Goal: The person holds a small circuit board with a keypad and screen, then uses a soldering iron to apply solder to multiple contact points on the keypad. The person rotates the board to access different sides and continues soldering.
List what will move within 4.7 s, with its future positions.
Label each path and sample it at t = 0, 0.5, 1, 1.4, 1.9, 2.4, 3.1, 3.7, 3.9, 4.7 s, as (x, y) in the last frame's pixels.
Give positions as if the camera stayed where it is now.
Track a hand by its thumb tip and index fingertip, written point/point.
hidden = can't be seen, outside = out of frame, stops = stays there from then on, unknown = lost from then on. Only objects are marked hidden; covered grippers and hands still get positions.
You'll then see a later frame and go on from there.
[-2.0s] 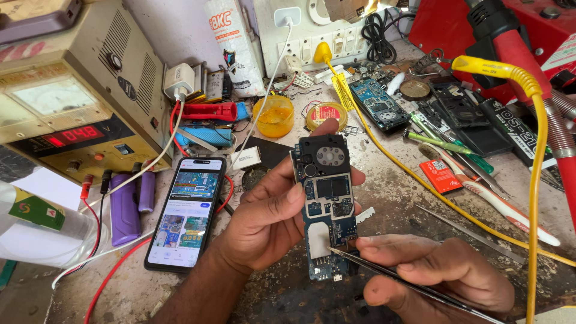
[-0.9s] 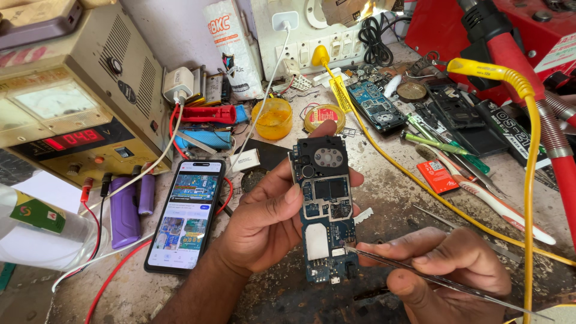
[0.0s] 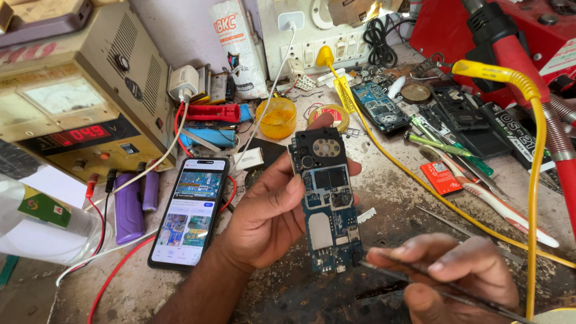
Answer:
blue phone circuit board with screen and keypad: (326, 200) (323, 196) (323, 195) (324, 196) (321, 186) (320, 186) (320, 186) (319, 183) (320, 189) (318, 199)
black metal tweezers: (441, 290) (399, 297) (394, 297) (397, 298) (437, 289) (436, 287) (437, 285) (448, 284) (471, 272) (459, 313)
left hand: (296, 178)/(330, 141) (294, 173)/(323, 130) (295, 173)/(326, 142) (297, 175)/(328, 142) (294, 171)/(312, 116) (294, 171)/(313, 117) (293, 171)/(313, 116) (302, 166)/(311, 116) (333, 179)/(313, 131) (320, 166)/(330, 159)
right hand: (415, 282)/(435, 270) outside/(400, 298) (383, 322)/(399, 291) (384, 318)/(398, 290) (384, 281)/(409, 262) (377, 272)/(406, 264) (380, 272)/(404, 266) (391, 283)/(414, 261) (411, 254)/(425, 241) (403, 283)/(422, 268)

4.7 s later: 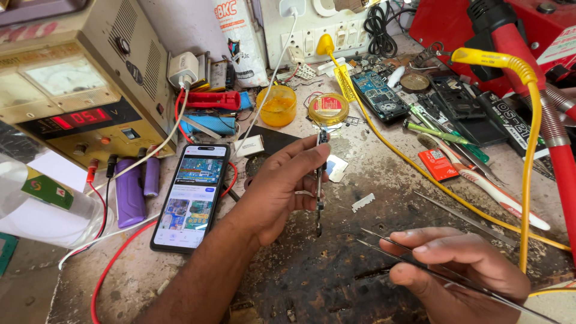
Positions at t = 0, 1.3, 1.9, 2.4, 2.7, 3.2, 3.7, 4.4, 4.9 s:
blue phone circuit board with screen and keypad: (320, 183) (324, 176) (326, 158) (327, 172) (319, 185) (323, 191) (322, 193) (325, 201) (321, 199)
black metal tweezers: (459, 282) (436, 250) (418, 247) (424, 227) (414, 219) (397, 205) stops
left hand: (323, 149)/(332, 145) (323, 164)/(317, 101) (337, 166)/(319, 103) (337, 162)/(316, 115) (330, 162)/(312, 140) (333, 164)/(320, 150) (337, 173)/(310, 157) (323, 172)/(299, 159) (327, 247)/(308, 187)
right hand: (403, 263)/(421, 248) (372, 226)/(374, 218) (360, 236)/(364, 237) (372, 226)/(382, 221) (385, 224)/(395, 205) (359, 240)/(354, 229) (348, 250)/(348, 238) (341, 246)/(350, 232) (349, 245)/(356, 229)

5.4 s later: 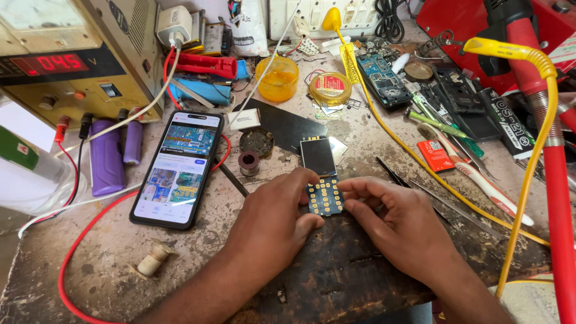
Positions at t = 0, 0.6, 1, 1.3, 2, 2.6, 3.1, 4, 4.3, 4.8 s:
black metal tweezers: (402, 183) (402, 183) (402, 183) (403, 180) (403, 160) (381, 192) (375, 185) (381, 187) (377, 184) (386, 187)
left hand: (323, 223)/(316, 181) (324, 218)/(322, 181) (309, 188)/(312, 171) (311, 197)/(316, 177) (322, 217)/(325, 186) (325, 217)/(320, 193) stops
right hand: (350, 204)/(345, 189) (367, 201)/(362, 184) (400, 211)/(412, 189) (404, 202)/(417, 179) (403, 187)/(419, 163) (371, 214)/(375, 207) (366, 213)/(370, 202) (372, 213)/(374, 202) (368, 210)/(371, 200) (377, 213)/(383, 199)

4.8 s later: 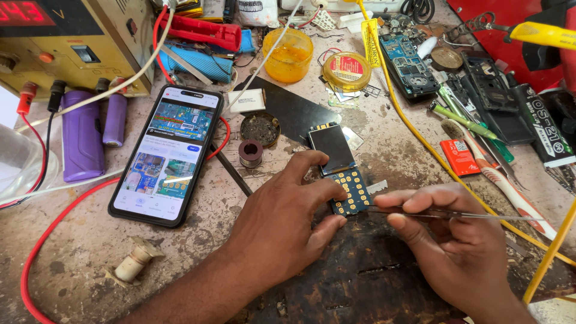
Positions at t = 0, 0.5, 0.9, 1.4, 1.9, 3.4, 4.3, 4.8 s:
black metal tweezers: (450, 214) (436, 202) (440, 203) (437, 199) (453, 198) (440, 223) (444, 179) (420, 166)
left hand: (341, 226)/(339, 197) (340, 225)/(338, 198) (341, 225)/(338, 198) (344, 225)/(339, 198) (342, 224)/(340, 199) (341, 224)/(340, 197) (330, 189)/(321, 163) (336, 177)/(307, 148)
right hand: (399, 221)/(410, 208) (388, 219)/(399, 201) (394, 215)/(408, 200) (392, 212)/(401, 197) (408, 208)/(423, 194) (388, 216)/(393, 212) (413, 189)/(416, 181) (380, 187)/(397, 182)

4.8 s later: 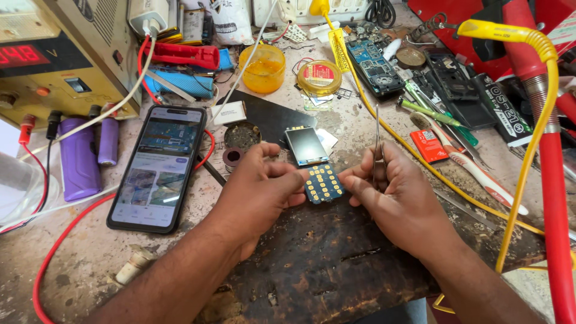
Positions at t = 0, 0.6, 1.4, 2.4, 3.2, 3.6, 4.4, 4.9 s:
blue phone circuit board with screen and keypad: (313, 165) (310, 154) (299, 152) (300, 155) (296, 133) stops
half razor blade: (347, 179) (347, 179) (355, 200) (352, 209) (365, 188) (340, 184) (341, 178) (338, 176)
left hand: (306, 174)/(282, 152) (305, 176)/(301, 152) (297, 174)/(287, 157) (299, 175)/(292, 156) (300, 161)/(283, 135) stops
right hand: (349, 181)/(363, 174) (385, 168)/(390, 139) (359, 241)/(361, 202) (371, 228)/(370, 211) (372, 196)/(389, 169) (345, 197)/(357, 182) (348, 197)/(358, 181) (347, 187)/(355, 178)

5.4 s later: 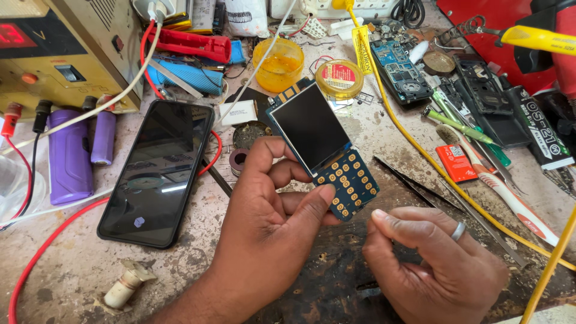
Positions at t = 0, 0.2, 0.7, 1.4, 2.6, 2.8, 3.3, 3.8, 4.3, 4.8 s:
blue phone circuit board with screen and keypad: (322, 151) (323, 153) (324, 155) (323, 157) (326, 162) (327, 162) (299, 137) (196, 79) (218, 92) (310, 144)
half razor blade: (370, 212) (368, 212) (367, 211) (363, 213) (388, 206) (397, 211) stops
yellow soldering iron: (538, 39) (538, 39) (538, 39) (538, 39) (538, 39) (538, 39) outside (414, 100) (405, 108) (557, 203)
left hand: (328, 193)/(307, 154) (329, 194)/(308, 156) (331, 196)/(310, 158) (329, 195)/(311, 159) (320, 190)/(312, 155) (321, 190)/(315, 157) (299, 165)/(287, 135) (210, 113)/(176, 81) (228, 126)/(197, 88) (300, 181)/(289, 135)
right hand: (373, 223)/(385, 218) (374, 223)/(384, 217) (376, 222)/(386, 216) (369, 225)/(382, 219) (399, 216)/(406, 203) (465, 151)/(506, 105) (558, 7)/(560, 12) (366, 108)/(372, 95) (349, 115)/(358, 105) (533, 215)/(537, 198)

